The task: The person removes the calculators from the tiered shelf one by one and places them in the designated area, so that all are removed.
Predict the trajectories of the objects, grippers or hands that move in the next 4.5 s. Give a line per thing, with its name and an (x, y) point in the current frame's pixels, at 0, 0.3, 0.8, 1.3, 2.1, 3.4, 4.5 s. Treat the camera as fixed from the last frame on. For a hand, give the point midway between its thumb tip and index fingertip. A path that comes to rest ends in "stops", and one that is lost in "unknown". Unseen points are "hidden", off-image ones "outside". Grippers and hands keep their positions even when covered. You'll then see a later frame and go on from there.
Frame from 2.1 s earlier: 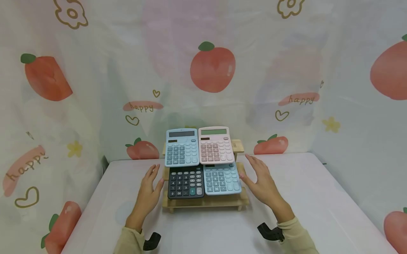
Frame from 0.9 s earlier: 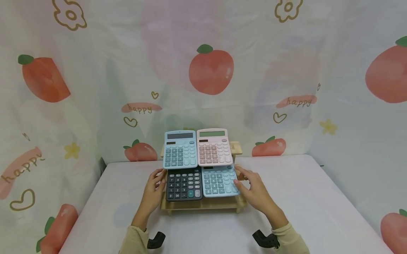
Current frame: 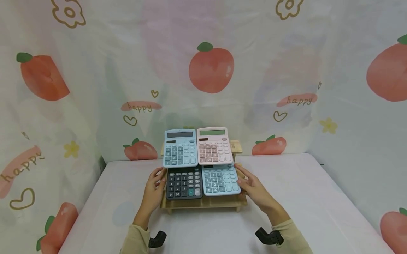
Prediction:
light blue calculator: (221, 178) (222, 180) (228, 181) (238, 181) (254, 178) (261, 172) (257, 177)
right hand: (242, 172) (243, 173) (249, 175) (260, 174) (274, 169) (284, 168) (277, 174)

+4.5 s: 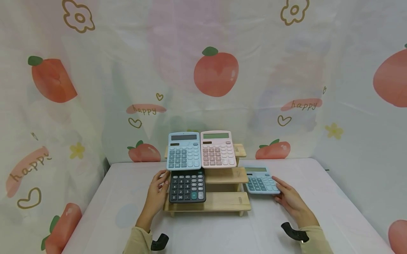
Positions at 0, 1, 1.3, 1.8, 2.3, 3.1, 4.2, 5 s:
right hand: (281, 179) (285, 178) (285, 177) (285, 177) (283, 174) (262, 172) (225, 183) (211, 183)

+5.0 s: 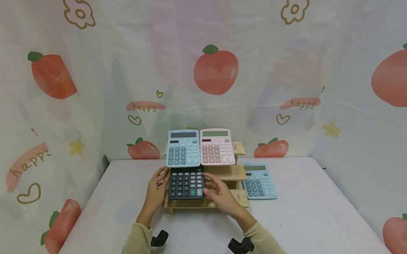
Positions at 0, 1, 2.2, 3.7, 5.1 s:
black calculator: (186, 181) (187, 182) (201, 187) (227, 189) (261, 177)
right hand: (210, 180) (210, 180) (224, 185) (251, 189) (285, 175)

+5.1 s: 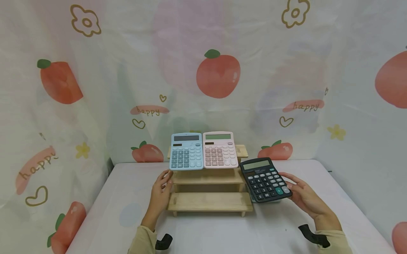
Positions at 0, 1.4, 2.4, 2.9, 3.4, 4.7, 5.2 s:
black calculator: (265, 180) (290, 176) hidden hidden hidden (294, 184) (294, 184)
right hand: (289, 178) (314, 178) unknown

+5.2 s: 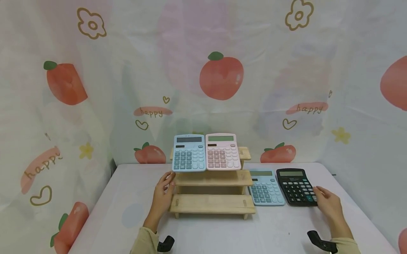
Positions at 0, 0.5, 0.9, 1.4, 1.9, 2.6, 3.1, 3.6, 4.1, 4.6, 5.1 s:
right hand: (325, 185) (325, 180) (317, 175) (304, 174) (291, 173) (267, 168) (254, 164) (247, 159) (243, 158) stops

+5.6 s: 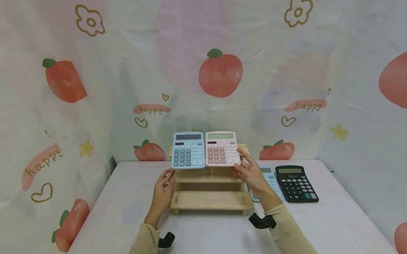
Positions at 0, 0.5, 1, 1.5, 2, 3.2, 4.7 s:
pink calculator: (223, 149) (224, 150) (225, 151) (226, 152) (229, 153) (239, 161) (261, 181)
right hand: (243, 155) (244, 156) (246, 157) (248, 158) (251, 160) (263, 169) (286, 189)

